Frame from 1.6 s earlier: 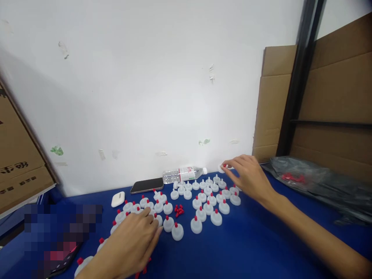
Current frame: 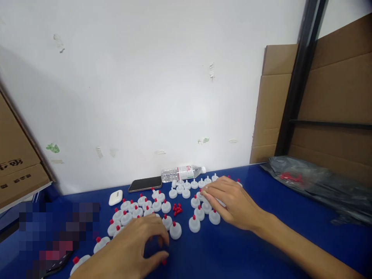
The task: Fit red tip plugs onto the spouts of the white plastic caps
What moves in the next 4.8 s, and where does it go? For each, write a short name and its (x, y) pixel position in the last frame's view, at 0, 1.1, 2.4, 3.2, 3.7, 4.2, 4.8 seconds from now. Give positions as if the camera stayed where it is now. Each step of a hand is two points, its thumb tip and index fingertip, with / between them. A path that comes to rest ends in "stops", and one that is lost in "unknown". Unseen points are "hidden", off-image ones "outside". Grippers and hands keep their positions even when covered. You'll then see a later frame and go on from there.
white plastic spout cap: (219, 201) (191, 225) (186, 237) (182, 235) (185, 239) (185, 244) (215, 178)
red tip plug: (164, 261) (169, 226) hidden hidden hidden hidden (214, 170)
left hand: (163, 255)/(167, 248) (173, 226)/(177, 227) (178, 236)/(179, 237) (176, 237)/(175, 251) (180, 242)/(179, 253) (177, 241)/(173, 254) (148, 246)/(149, 246)
right hand: (207, 195)/(202, 198) (192, 235)/(179, 232) (193, 240)/(178, 235) (192, 243)/(181, 238) unknown

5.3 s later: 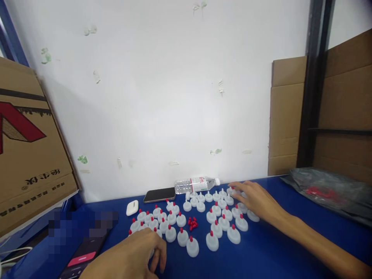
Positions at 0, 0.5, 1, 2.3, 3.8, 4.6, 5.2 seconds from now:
white plastic spout cap: hidden hidden (231, 192) (209, 245) (209, 269) (228, 182) (235, 193)
red tip plug: hidden hidden hidden hidden hidden (228, 175) (232, 185)
left hand: outside/(162, 274) outside/(159, 278) (176, 249)/(174, 251) (200, 260)/(202, 256) unknown
right hand: (234, 191)/(229, 187) (236, 191)/(234, 195) (232, 188)/(228, 192) (214, 248)/(214, 259) outside/(207, 277) (230, 190)/(224, 178) (232, 191)/(228, 186)

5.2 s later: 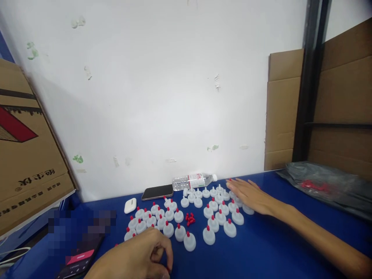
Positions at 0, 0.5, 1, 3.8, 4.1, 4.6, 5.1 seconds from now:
white plastic spout cap: hidden (224, 195) (225, 194) (257, 193) stops
white plastic spout cap: hidden hidden hidden hidden (219, 194) (212, 220) (205, 243)
red tip plug: hidden (178, 226) hidden (258, 187) stops
red tip plug: hidden hidden hidden hidden (177, 234) (182, 230) (191, 236)
left hand: outside/(171, 278) (174, 228)/(176, 230) (176, 227)/(182, 225) (159, 264)/(169, 266) (173, 239)/(178, 242) (180, 233)/(187, 231) (185, 241)/(196, 240)
right hand: (228, 187)/(225, 182) (224, 191)/(219, 193) (221, 194)/(216, 191) (220, 203)/(212, 193) (218, 208)/(211, 198) (212, 228)/(202, 222) (207, 252)/(204, 253)

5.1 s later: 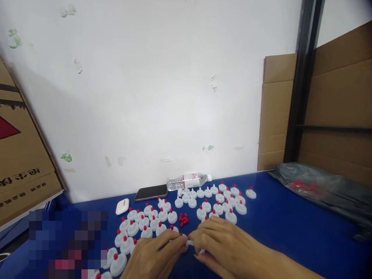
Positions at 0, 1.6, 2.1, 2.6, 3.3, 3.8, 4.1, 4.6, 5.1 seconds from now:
white plastic spout cap: (198, 245) (195, 248) (215, 188) (215, 194) (218, 193) (218, 194) (219, 196) (221, 198) (221, 198)
white plastic spout cap: hidden hidden hidden hidden hidden hidden (220, 185) (202, 234) (202, 256)
red tip plug: (184, 239) (185, 247) (212, 183) hidden hidden hidden hidden hidden hidden
left hand: (178, 244)/(189, 242) (182, 250)/(182, 262) (156, 258)/(151, 272) unknown
right hand: (200, 254)/(197, 255) (203, 253)/(200, 268) (216, 194)/(207, 188) (213, 202)/(206, 195) (216, 193)/(211, 188) (214, 193)/(210, 188) (217, 185)/(213, 186) (198, 241)/(196, 237) (200, 262)/(196, 259)

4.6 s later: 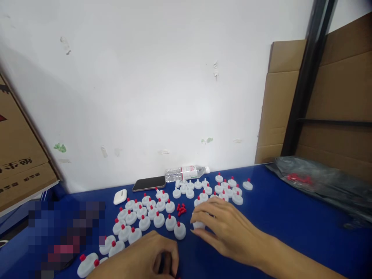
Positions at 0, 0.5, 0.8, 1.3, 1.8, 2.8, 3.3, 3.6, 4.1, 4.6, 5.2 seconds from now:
white plastic spout cap: (199, 223) (198, 243) (197, 248) (195, 237) (191, 236) (194, 243) (196, 253) (196, 256) (205, 198) (209, 166) (211, 168)
red tip plug: hidden (184, 268) (185, 248) hidden hidden (183, 241) hidden hidden hidden (208, 163) hidden
left hand: outside outside/(185, 268) (190, 248)/(185, 251) (186, 240)/(191, 243) (184, 240)/(186, 237) (184, 242)/(182, 256) unknown
right hand: (195, 230)/(193, 226) (196, 249)/(192, 246) (195, 259)/(194, 253) (193, 244)/(193, 243) (190, 257)/(190, 245) (197, 257)/(187, 237) (201, 272)/(191, 246) (203, 276)/(191, 248) (214, 206)/(194, 205) (211, 167)/(209, 162) (208, 175)/(207, 170)

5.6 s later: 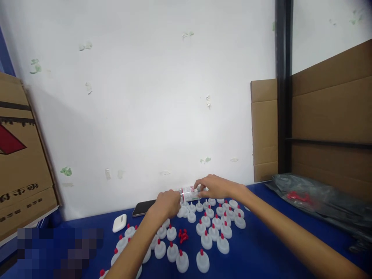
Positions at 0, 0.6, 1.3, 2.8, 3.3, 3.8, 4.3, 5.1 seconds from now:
white plastic spout cap: (200, 191) (200, 188) (200, 191) (194, 183) (190, 177) (183, 182) (188, 177) hidden
red tip plug: hidden hidden hidden (184, 181) (183, 176) (176, 183) (182, 178) hidden
left hand: (184, 206)/(181, 200) (189, 220)/(184, 220) (189, 229)/(186, 222) (187, 181)/(186, 184) (185, 178)/(184, 176) (177, 188)/(186, 182) (185, 181)/(187, 178) (182, 214)/(178, 213)
right hand: (198, 197)/(197, 190) (196, 193)/(198, 186) (198, 196)/(199, 190) (194, 188)/(190, 181) (189, 184)/(184, 174) (182, 185)/(172, 174) (185, 179)/(177, 167) (196, 211)/(192, 207)

